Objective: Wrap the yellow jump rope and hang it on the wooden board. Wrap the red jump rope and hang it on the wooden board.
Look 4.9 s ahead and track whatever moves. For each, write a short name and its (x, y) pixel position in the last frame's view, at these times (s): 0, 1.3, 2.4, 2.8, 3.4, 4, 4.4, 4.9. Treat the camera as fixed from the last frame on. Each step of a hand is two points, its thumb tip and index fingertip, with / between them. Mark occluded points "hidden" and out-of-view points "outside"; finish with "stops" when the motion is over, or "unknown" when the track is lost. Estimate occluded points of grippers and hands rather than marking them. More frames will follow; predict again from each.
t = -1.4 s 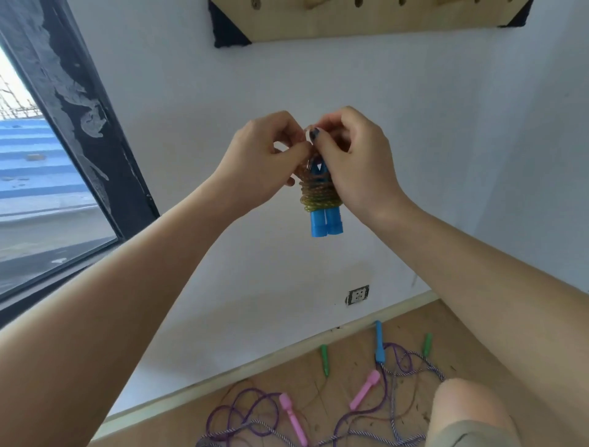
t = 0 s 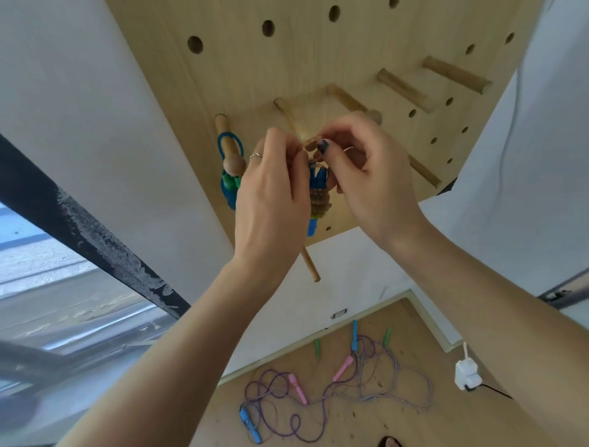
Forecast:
red jump rope with green handles: (318, 359) (318, 359) (318, 359) (318, 359) (318, 359) (308, 376) (303, 377) (303, 370)
left hand: (294, 151)/(296, 160) (280, 126)/(284, 133) (289, 350)/(296, 335) (298, 394)/(302, 385) (302, 414)/(303, 406) (307, 404)/(305, 392) (307, 401)/(301, 410) (300, 391)/(296, 402)
right hand: (327, 140)/(321, 142) (304, 119)/(289, 117) (324, 345)/(320, 335) (314, 399)/(312, 392) (316, 435)/(312, 410) (299, 381)/(299, 394) (298, 376)/(304, 377) (297, 377)/(293, 381)

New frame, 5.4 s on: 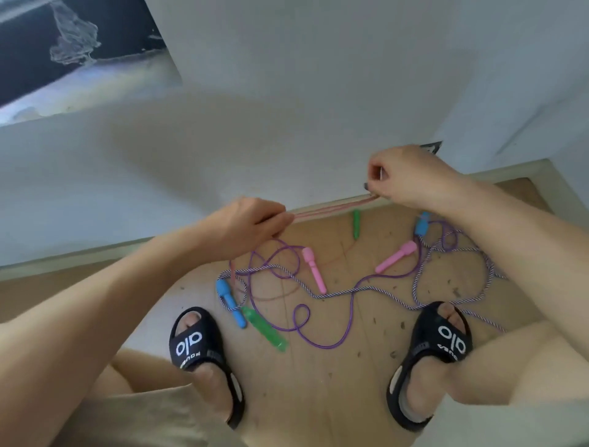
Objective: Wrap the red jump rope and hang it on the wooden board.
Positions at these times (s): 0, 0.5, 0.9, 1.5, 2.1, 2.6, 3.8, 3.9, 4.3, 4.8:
red jump rope with green handles: (318, 214) (311, 237) (316, 209) (314, 231) (326, 218) (319, 241) (330, 227) (326, 228) (309, 207) (335, 236)
left hand: (288, 213)/(269, 236) (301, 198)/(278, 218) (269, 204)/(239, 216) (290, 212)/(266, 222) (279, 218)/(254, 225) (296, 217)/(277, 227) (299, 204)/(286, 213) (299, 201)/(285, 209) (271, 194)/(255, 201) (285, 202)/(270, 206)
right hand: (370, 185)/(375, 186) (301, 197)/(307, 216) (367, 190)/(380, 198) (303, 215)/(287, 222) (385, 206)/(388, 206) (321, 199)/(307, 193) (314, 205)/(300, 214) (310, 209)/(300, 217) (365, 169)/(368, 180) (300, 193)/(303, 212)

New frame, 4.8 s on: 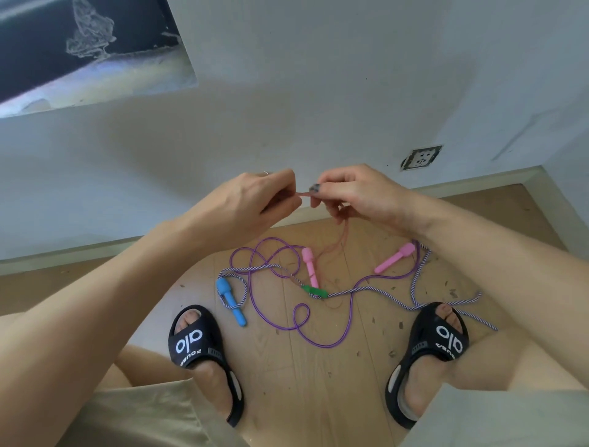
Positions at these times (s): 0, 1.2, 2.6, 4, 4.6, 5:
red jump rope with green handles: (339, 235) (314, 212) (308, 197) (289, 211) (293, 203) (282, 187)
left hand: (296, 198)/(281, 202) (286, 202)/(266, 205) (285, 208)/(274, 196) (289, 220)/(270, 208) (285, 207)/(270, 202) (290, 199)/(279, 212)
right hand: (310, 190)/(312, 209) (359, 168)/(362, 183) (348, 188)/(348, 203) (298, 200)/(292, 205) (305, 183)/(312, 204) (317, 220)/(314, 221)

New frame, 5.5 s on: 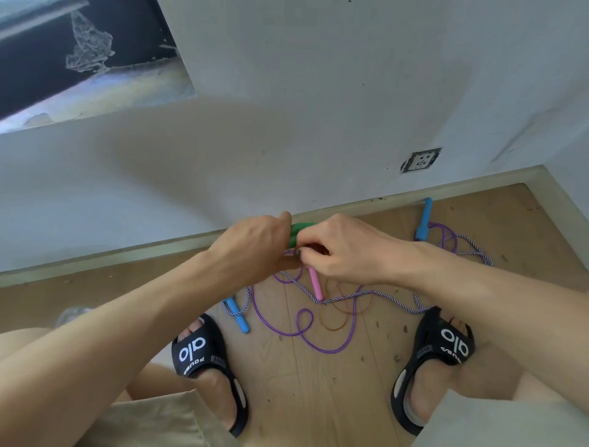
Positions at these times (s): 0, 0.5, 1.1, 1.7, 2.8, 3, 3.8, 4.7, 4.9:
red jump rope with green handles: (296, 234) (318, 261) (318, 238) (298, 204) (307, 243) (323, 254) (302, 223) (314, 252) (312, 253)
left hand: (304, 253)/(278, 232) (330, 266)/(290, 252) (339, 249)/(314, 222) (312, 209)/(293, 205) (319, 262)/(291, 228) (338, 267)/(306, 239) (291, 234)/(294, 218) (302, 260)/(289, 247) (294, 258)/(288, 249)
right hand: (303, 248)/(316, 260) (315, 242)/(334, 252) (305, 211)/(322, 240) (303, 213)/(292, 237) (295, 210)/(325, 224) (296, 196)/(331, 209) (300, 232)/(312, 267) (295, 205)/(315, 236) (295, 205)/(308, 235)

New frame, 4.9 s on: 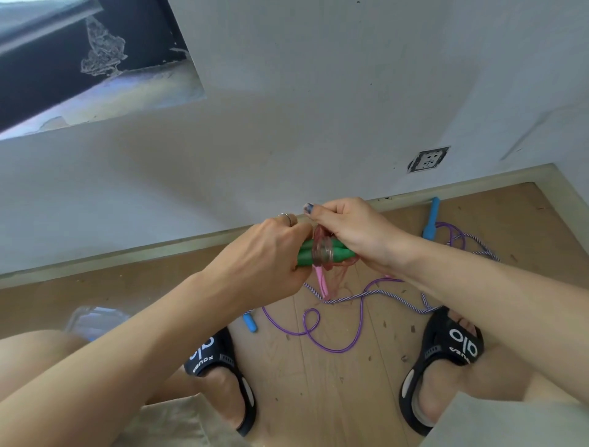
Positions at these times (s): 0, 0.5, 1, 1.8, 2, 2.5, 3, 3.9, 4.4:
red jump rope with green handles: (321, 252) (316, 239) (281, 215) (337, 247) (312, 224) (321, 235) (331, 246) (325, 266) (337, 265)
left hand: (304, 257)/(298, 249) (303, 247)/(289, 237) (259, 216)/(253, 215) (323, 251)/(312, 238) (291, 233)/(282, 227) (279, 245)/(287, 250) (313, 251)/(304, 237) (295, 252)/(297, 246) (310, 258)/(306, 257)
right hand: (304, 205)/(317, 234) (305, 229)/(317, 252) (290, 269)/(306, 281) (311, 232)/(335, 250) (317, 233)/(324, 266) (287, 242)/(320, 259) (304, 212)/(330, 239) (304, 212)/(350, 228) (316, 183)/(352, 210)

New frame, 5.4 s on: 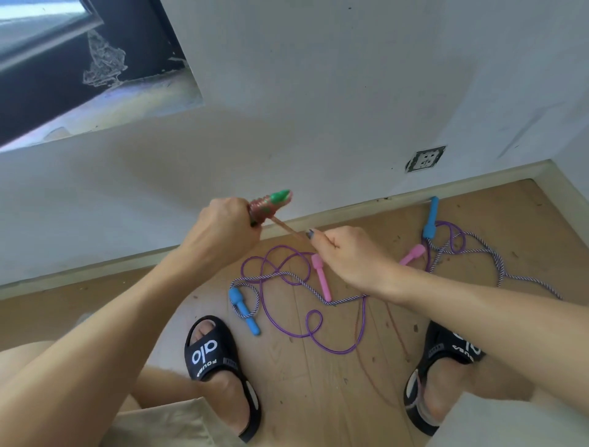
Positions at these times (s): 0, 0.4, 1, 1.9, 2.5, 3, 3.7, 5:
red jump rope with green handles: (263, 208) (313, 257) (297, 228) (333, 260) (290, 217) (286, 210) (343, 299) (324, 266)
left hand: (253, 221)/(248, 226) (287, 255)/(284, 254) (294, 239)/(283, 239) (317, 257)/(311, 253) (291, 234)/(284, 244) (296, 236)/(286, 241) (348, 318)/(319, 316) (331, 279)/(306, 279)
right hand: (309, 228)/(335, 260) (295, 215)/(339, 231) (315, 225)/(339, 252) (316, 199)/(361, 215) (309, 235)/(340, 259) (310, 242)/(336, 265) (314, 229)/(331, 230) (312, 213)/(344, 228)

